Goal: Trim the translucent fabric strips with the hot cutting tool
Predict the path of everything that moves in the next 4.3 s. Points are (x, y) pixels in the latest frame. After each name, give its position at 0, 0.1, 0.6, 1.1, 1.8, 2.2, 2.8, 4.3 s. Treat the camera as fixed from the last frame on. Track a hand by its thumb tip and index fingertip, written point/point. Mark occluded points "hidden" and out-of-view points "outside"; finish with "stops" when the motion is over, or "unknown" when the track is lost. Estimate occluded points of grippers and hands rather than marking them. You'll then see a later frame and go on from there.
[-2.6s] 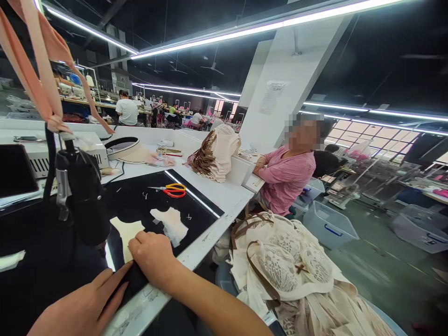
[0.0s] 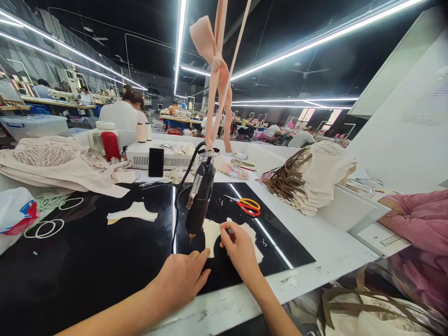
translucent fabric strip: hidden (215, 226) (231, 202) (233, 255) (210, 283) (209, 285) (203, 287) (166, 276)
left hand: (206, 269)/(208, 250) (205, 268)/(207, 251) (206, 270)/(208, 251) (208, 256)/(211, 263) (217, 270)/(212, 273) (206, 271)/(198, 275) (201, 270)/(201, 277) (164, 275)/(175, 255)
right hand: (221, 227)/(218, 232) (221, 220)/(219, 225) (240, 188)/(234, 193) (246, 229)/(242, 246) (216, 271)/(209, 275) (250, 265)/(245, 267) (219, 278)/(214, 283) (188, 277)/(180, 282)

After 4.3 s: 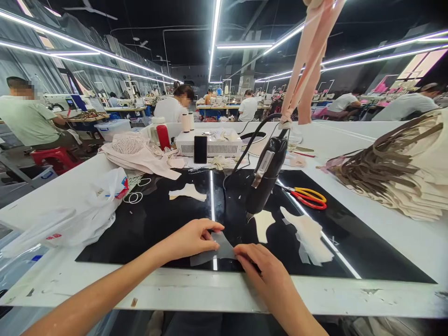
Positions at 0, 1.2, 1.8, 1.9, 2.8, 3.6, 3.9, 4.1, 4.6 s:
translucent fabric strip: (219, 248) (211, 238) (210, 239) (211, 239) (207, 242) (215, 228) (214, 228) (214, 229) (219, 228)
left hand: (218, 247)/(225, 232) (208, 227)/(211, 232) (212, 228)/(210, 230) (212, 228)/(210, 231) (207, 233)/(202, 244) (201, 237)/(201, 237) (198, 234)/(201, 234) (199, 233)/(201, 234) (206, 244)/(211, 241)
right hand: (241, 254)/(233, 257) (235, 248)/(224, 248) (237, 251)/(236, 261) (237, 253)/(236, 263) (218, 245)/(214, 250) (290, 226)/(292, 222) (293, 220)/(292, 223) (300, 217)/(302, 218) (340, 214)/(334, 215)

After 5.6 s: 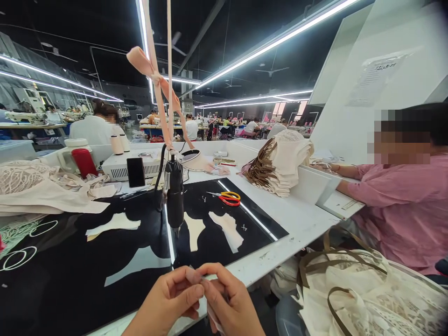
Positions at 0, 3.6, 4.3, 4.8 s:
translucent fabric strip: (209, 289) (162, 299) (146, 260) (151, 264)
left hand: (207, 283)/(198, 293) (163, 300)/(162, 300) (140, 259)/(133, 262) (143, 261)/(138, 269)
right hand: (201, 278)/(192, 280) (163, 288)/(165, 309) (157, 261)/(154, 264) (163, 265)/(159, 259)

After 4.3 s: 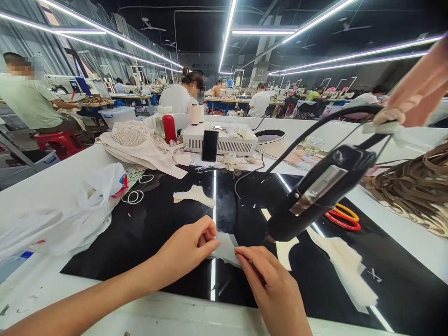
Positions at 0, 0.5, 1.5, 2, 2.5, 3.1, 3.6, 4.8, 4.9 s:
black hot cutting tool: (321, 191) (321, 191) (321, 191) (321, 191) (321, 191) (321, 191) (321, 191) (285, 191) (286, 191)
translucent fabric strip: (225, 246) (222, 246) (222, 245) (226, 242) (227, 242) (226, 242) (235, 261) stops
left hand: (220, 243)/(212, 242) (216, 240)/(211, 245) (215, 243)/(214, 246) (227, 255)/(225, 252) (228, 256)/(226, 251) (229, 258)/(227, 249) (233, 275)/(229, 265) stops
right hand: (242, 258)/(233, 255) (239, 257)/(231, 246) (239, 257)/(229, 247) (240, 258)/(230, 249) (241, 257)/(229, 249) (238, 256)/(229, 247) (315, 255)/(349, 234) (253, 202)/(269, 181) (252, 201)/(270, 181)

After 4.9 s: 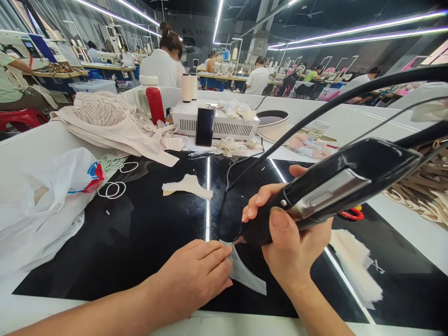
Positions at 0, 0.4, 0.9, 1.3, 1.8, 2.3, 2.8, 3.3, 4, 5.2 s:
black hot cutting tool: (326, 190) (326, 188) (307, 188) (299, 187) (386, 208) outside hidden hidden hidden outside
translucent fabric strip: (236, 264) (236, 264) (236, 264) (236, 264) (236, 264) (236, 264) (234, 264) (224, 255) (221, 258) (221, 258)
translucent fabric strip: (236, 263) (236, 263) (236, 263) (236, 263) (236, 263) (236, 263) (234, 263) (225, 254) (221, 258) (221, 258)
left hand: (234, 280)/(227, 265) (234, 280)/(227, 265) (235, 279)/(228, 264) (235, 278)/(229, 264) (236, 285)/(235, 266) (233, 286)/(234, 268) (234, 286)/(236, 270) (262, 305)/(254, 286) (257, 305)/(258, 284) (254, 303)/(258, 281)
right hand: (270, 204)/(292, 173) (271, 201)/(290, 174) (260, 197)/(282, 168) (255, 198)/(272, 177) (314, 221)/(331, 180) (375, 276)/(383, 210) (372, 294)/(382, 222) (369, 289)/(379, 247) (381, 281)/(386, 219) (369, 281)/(379, 217)

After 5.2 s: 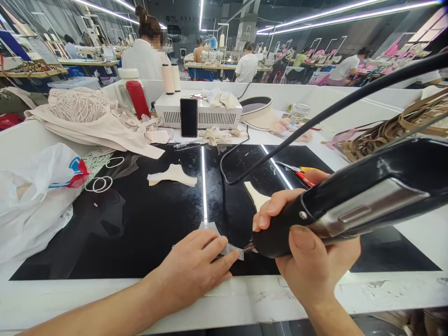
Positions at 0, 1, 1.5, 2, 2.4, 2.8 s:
black hot cutting tool: (354, 199) (357, 200) (230, 178) (219, 181) (217, 186) (213, 185)
left hand: (233, 269)/(237, 251) (207, 261)/(213, 241) (178, 252)/(180, 248) (177, 252)/(178, 251) (170, 260)/(179, 249) (163, 266)/(174, 257)
right hand: (288, 222)/(309, 176) (280, 234)/(313, 171) (177, 208)/(209, 166) (171, 212)/(202, 171) (168, 217)/(198, 175) (168, 218)/(196, 175)

